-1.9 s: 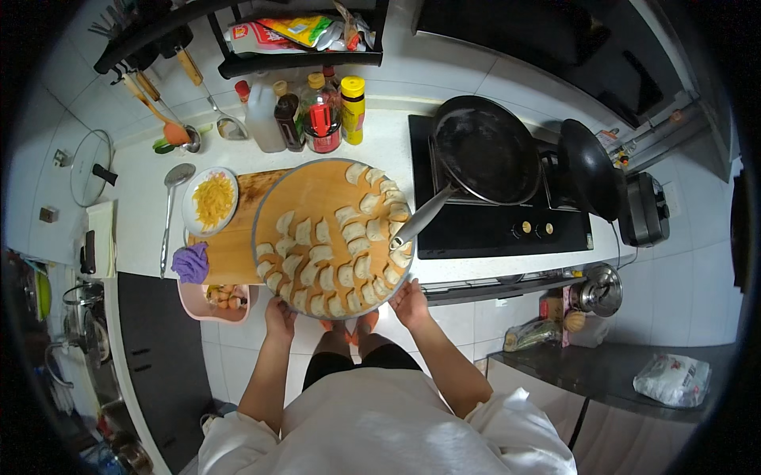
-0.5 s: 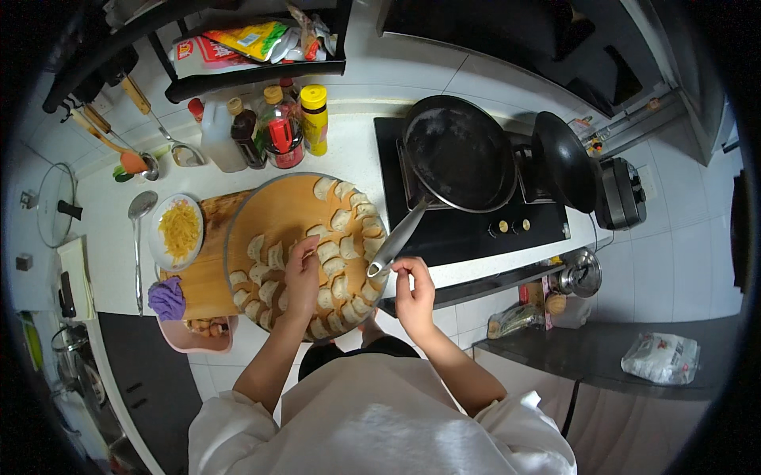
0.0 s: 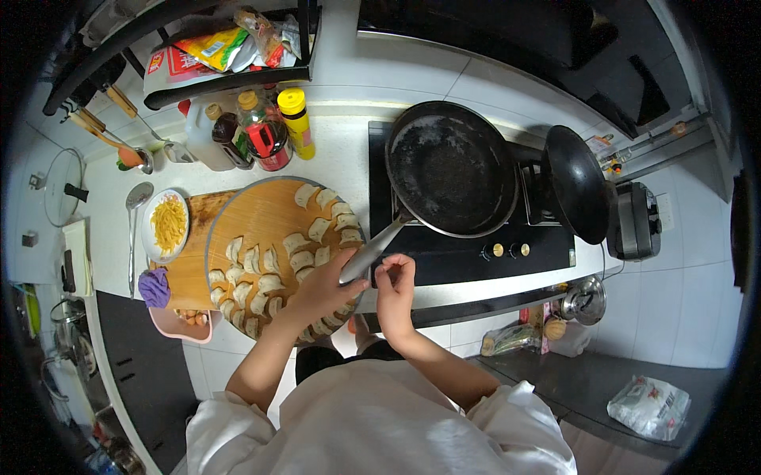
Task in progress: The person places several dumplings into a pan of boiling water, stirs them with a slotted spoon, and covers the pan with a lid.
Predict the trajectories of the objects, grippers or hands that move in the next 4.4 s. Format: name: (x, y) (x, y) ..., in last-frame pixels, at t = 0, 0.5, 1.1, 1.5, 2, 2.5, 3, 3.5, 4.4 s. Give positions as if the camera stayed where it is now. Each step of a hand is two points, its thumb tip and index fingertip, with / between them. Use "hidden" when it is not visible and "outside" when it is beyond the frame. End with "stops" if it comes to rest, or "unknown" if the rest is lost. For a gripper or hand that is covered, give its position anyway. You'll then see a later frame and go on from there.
dumpling: (306, 195) (306, 195) (306, 195) (306, 195) (306, 195) (306, 195) hidden hidden (296, 217)
left hand: (365, 283)/(356, 253) (341, 253)/(338, 233) (312, 208)/(312, 185) (313, 195)/(316, 173) (286, 221)/(282, 200) (295, 244)/(291, 224) (318, 204)/(310, 183) (311, 199)/(312, 184) (296, 216)/(296, 210)
right hand: (377, 271)/(383, 258) (346, 236)/(341, 232) (318, 191)/(317, 200) (320, 180)/(319, 190) (326, 231)/(330, 213) (346, 258)/(344, 243) (333, 219)/(336, 191) (329, 215)/(331, 194) (329, 205)/(334, 192)

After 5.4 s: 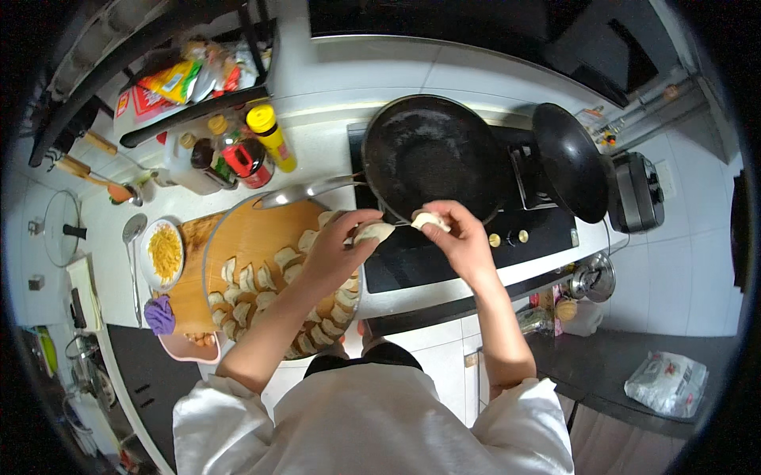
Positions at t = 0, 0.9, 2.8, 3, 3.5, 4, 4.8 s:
dumpling: (372, 233) (414, 190) (414, 190) (414, 190) (414, 190) (414, 190) hidden
dumpling: (429, 221) (439, 197) (439, 197) (439, 197) (439, 197) (439, 197) hidden
handful of dumplings: hidden hidden (331, 223) (307, 214) (271, 255) (313, 256) (429, 168)
handful of dumplings: hidden hidden (343, 248) (341, 245) (302, 238) (359, 252) (450, 184)
left hand: (376, 243)/(377, 216) (362, 217)/(369, 208) (331, 231)/(332, 218) (310, 211)/(311, 206) (263, 253)/(268, 240) (305, 258)/(314, 237) (425, 172)/(427, 158)
right hand: (424, 228)/(426, 211) (435, 244)/(425, 236) (347, 253)/(345, 235) (342, 241)/(336, 231) (292, 248)/(304, 224) (349, 265)/(356, 236) (457, 186)/(451, 172)

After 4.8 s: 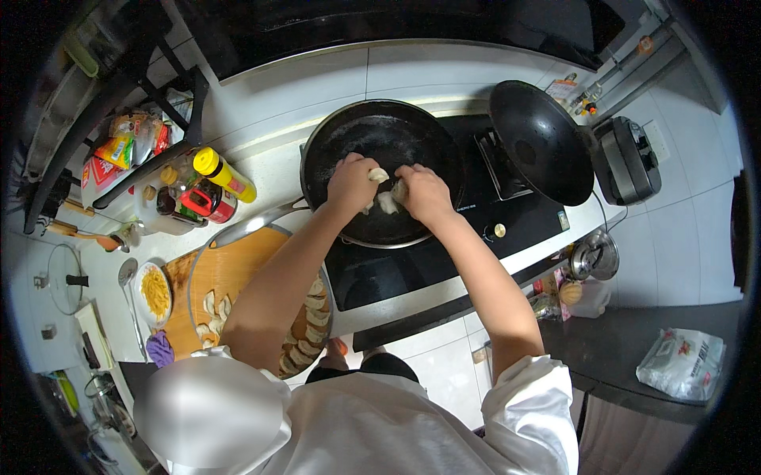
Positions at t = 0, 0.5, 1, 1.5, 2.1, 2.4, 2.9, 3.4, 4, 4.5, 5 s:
handful of dumplings: (376, 177) (352, 194) stops
handful of dumplings: (401, 190) (399, 172) stops
handful of dumplings: hidden hidden (281, 296) (288, 292) (293, 296) (296, 298) (300, 301) (286, 300) (287, 309) (309, 295) (317, 315)
handful of dumplings: hidden hidden hidden (311, 289) (325, 280) (330, 286) (326, 293) (316, 294) (328, 301) (343, 307) (340, 330)
left hand: (375, 181)/(375, 166) (337, 160)/(342, 148) (265, 294)/(264, 283) (290, 300)/(284, 281) (298, 304)/(296, 286) (297, 307)/(296, 291) (295, 312)/(297, 297) (286, 302)/(291, 292) (288, 305)/(298, 288) (319, 305)/(323, 296) (316, 321)/(316, 306)
right hand: (409, 190)/(401, 176) (416, 180)/(399, 163) (302, 298)/(287, 282) (320, 290)/(309, 274) (321, 288)/(322, 273) (316, 297)/(323, 286) (323, 297)/(324, 286) (314, 298)/(316, 282) (339, 286)/(326, 280) (341, 299)/(335, 290) (331, 319)/(334, 315)

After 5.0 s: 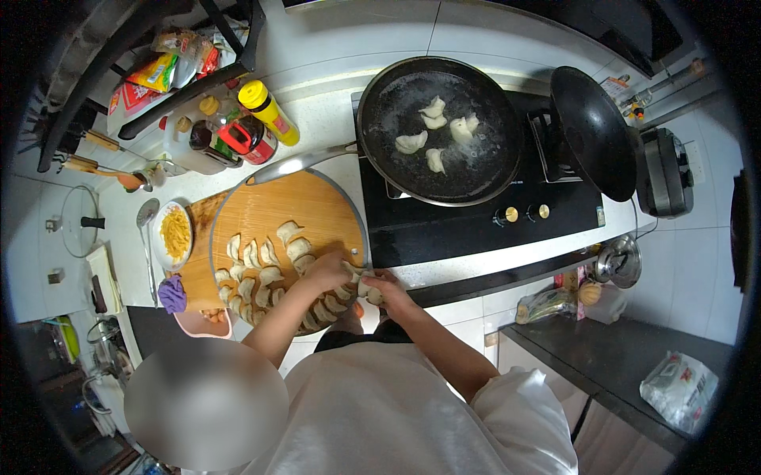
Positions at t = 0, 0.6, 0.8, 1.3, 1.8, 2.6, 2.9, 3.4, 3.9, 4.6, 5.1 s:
handful of dumplings: (350, 271) (373, 230) (425, 175) (447, 144) (444, 121) hidden hidden hidden hidden hidden hidden
handful of dumplings: (371, 290) (427, 253) (476, 174) (466, 146) (469, 151) hidden hidden hidden hidden hidden hidden
handful of dumplings: hidden hidden hidden hidden hidden hidden (289, 263) (311, 247) (266, 263) (287, 251) (325, 225)
handful of dumplings: hidden hidden hidden hidden hidden (290, 238) (305, 215) (335, 236) (310, 263) (313, 247) (365, 223)
left hand: (347, 277)/(349, 262) (374, 237)/(374, 219) (424, 184)/(423, 166) (442, 147)/(446, 128) (340, 164)/(349, 138) (279, 267)/(281, 255) (291, 263)/(289, 250) (306, 250)/(303, 228) (265, 246)/(266, 243) (286, 260)/(276, 232) (317, 228)/(327, 216)
right hand: (364, 277)/(366, 273) (414, 258)/(416, 230) (462, 187)/(476, 160) (473, 154)/(466, 140) (437, 206)/(423, 192) (296, 237)/(282, 230) (306, 215)/(300, 206) (321, 251)/(326, 242) (313, 265)/(307, 252) (309, 243)/(306, 242) (347, 240)/(351, 219)

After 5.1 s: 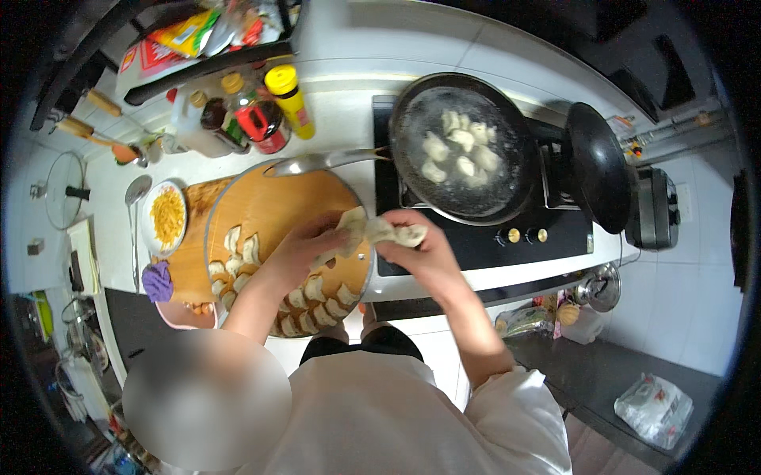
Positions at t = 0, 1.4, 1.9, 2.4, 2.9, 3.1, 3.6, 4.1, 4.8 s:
handful of dumplings: (348, 229) (440, 143) (440, 143) hidden hidden hidden hidden hidden hidden
handful of dumplings: (396, 234) (489, 155) (489, 155) hidden hidden hidden hidden hidden hidden
handful of dumplings: hidden hidden (315, 289) (317, 283) (311, 293) (302, 305) (326, 316) (334, 310) (463, 163)
handful of dumplings: hidden hidden hidden (345, 293) (343, 300) (337, 306) (337, 309) (364, 299) (490, 160)
left hand: (345, 233)/(351, 221) (440, 115)/(450, 98) (300, 264)/(303, 248) (322, 290)/(310, 266) (313, 278)/(317, 281) (310, 283)/(316, 288) (324, 319)/(318, 305) (340, 315)/(338, 305) (464, 159)/(457, 148)
right hand: (377, 249)/(382, 228) (519, 139)/(514, 128) (341, 287)/(336, 272) (349, 305)/(347, 279) (340, 305)/(342, 291) (338, 308)/(340, 296) (338, 311)/(337, 299) (363, 290)/(353, 282) (487, 168)/(493, 154)

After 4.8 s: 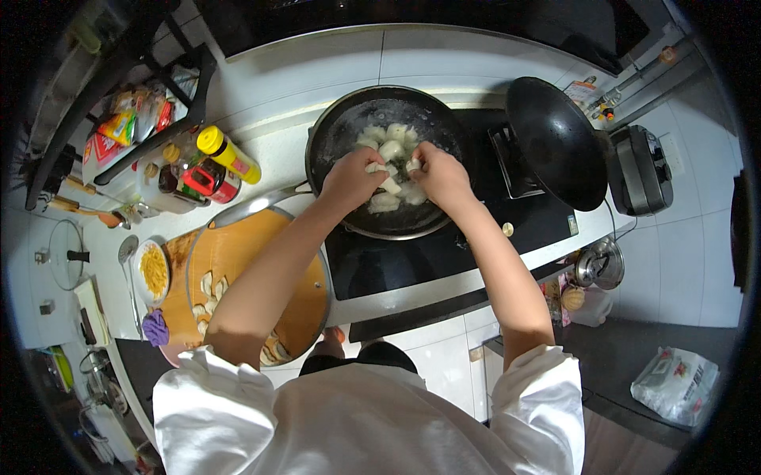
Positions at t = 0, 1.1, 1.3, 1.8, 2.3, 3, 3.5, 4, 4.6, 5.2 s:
handful of dumplings: (383, 178) (353, 186) (346, 187) hidden hidden hidden hidden hidden hidden hidden
handful of dumplings: (415, 167) (396, 172) (391, 173) hidden hidden hidden hidden hidden hidden hidden
handful of dumplings: hidden hidden hidden (241, 309) (255, 305) (247, 340) (262, 358) (267, 335) (368, 179) (379, 164)
handful of dumplings: hidden hidden hidden (272, 325) (274, 323) (289, 342) (286, 350) (306, 333) (399, 173) (409, 165)
left hand: (386, 174)/(379, 164) (320, 178)/(316, 165) (266, 256)/(268, 246) (230, 330)/(225, 320) (253, 311)/(248, 295) (247, 327)/(254, 324) (271, 356)/(268, 350) (266, 332)/(271, 317) (372, 187)/(364, 167) (379, 148)/(374, 139)
right hand: (414, 175)/(418, 160) (357, 184)/(342, 163) (296, 267)/(286, 247) (276, 330)/(273, 311) (281, 331)/(274, 316) (284, 334)/(288, 330) (290, 356)/(288, 339) (309, 314)/(300, 308) (398, 186)/(402, 163) (420, 136)/(412, 121)

